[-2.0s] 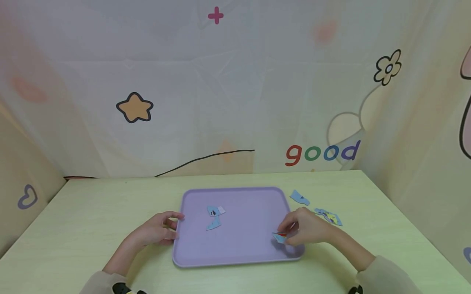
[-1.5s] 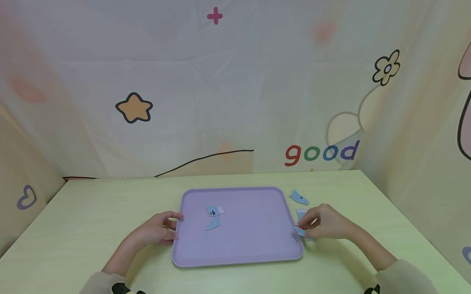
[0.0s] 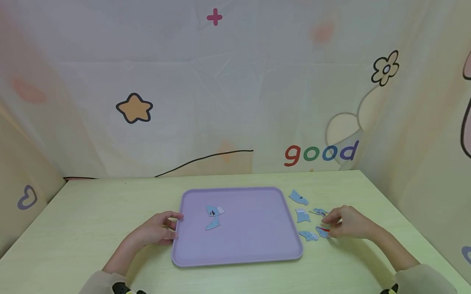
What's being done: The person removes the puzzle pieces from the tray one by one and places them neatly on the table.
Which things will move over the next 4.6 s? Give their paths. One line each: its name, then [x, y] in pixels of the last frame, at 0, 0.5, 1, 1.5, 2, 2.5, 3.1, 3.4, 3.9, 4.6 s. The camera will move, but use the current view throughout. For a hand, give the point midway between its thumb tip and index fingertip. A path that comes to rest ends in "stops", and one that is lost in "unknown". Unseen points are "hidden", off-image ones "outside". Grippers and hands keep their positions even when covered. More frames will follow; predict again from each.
plain light blue pointed puzzle piece: [213, 224] [213, 224] [213, 224] [213, 224] [213, 224] [214, 224] [212, 229] [213, 231] [223, 232] [253, 217]
right hand: [321, 224] [312, 219] [290, 216] [259, 216] [227, 221] [220, 219] [221, 225] [222, 227] [232, 227] [261, 214]

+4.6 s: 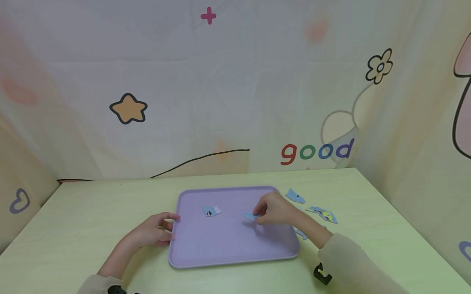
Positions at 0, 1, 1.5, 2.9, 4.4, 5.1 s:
plain light blue pointed puzzle piece: [250, 216] [296, 196] [311, 193] hidden [312, 198] [312, 198]
right hand: [258, 214] [300, 196] [310, 193] [295, 189] [222, 206] [216, 208]

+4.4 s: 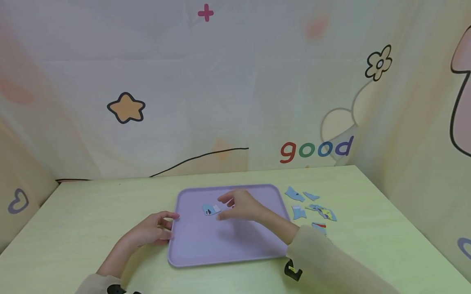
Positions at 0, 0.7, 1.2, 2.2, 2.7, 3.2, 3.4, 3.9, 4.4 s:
blue and white puzzle piece with black mark: [210, 209] [211, 209] [211, 212] [213, 212] [222, 210] [242, 210] [248, 216] [261, 218] [271, 221]
right hand: [222, 205] [215, 207] [217, 209] [223, 211] [230, 207] [247, 207] [254, 206] [267, 208] [276, 211]

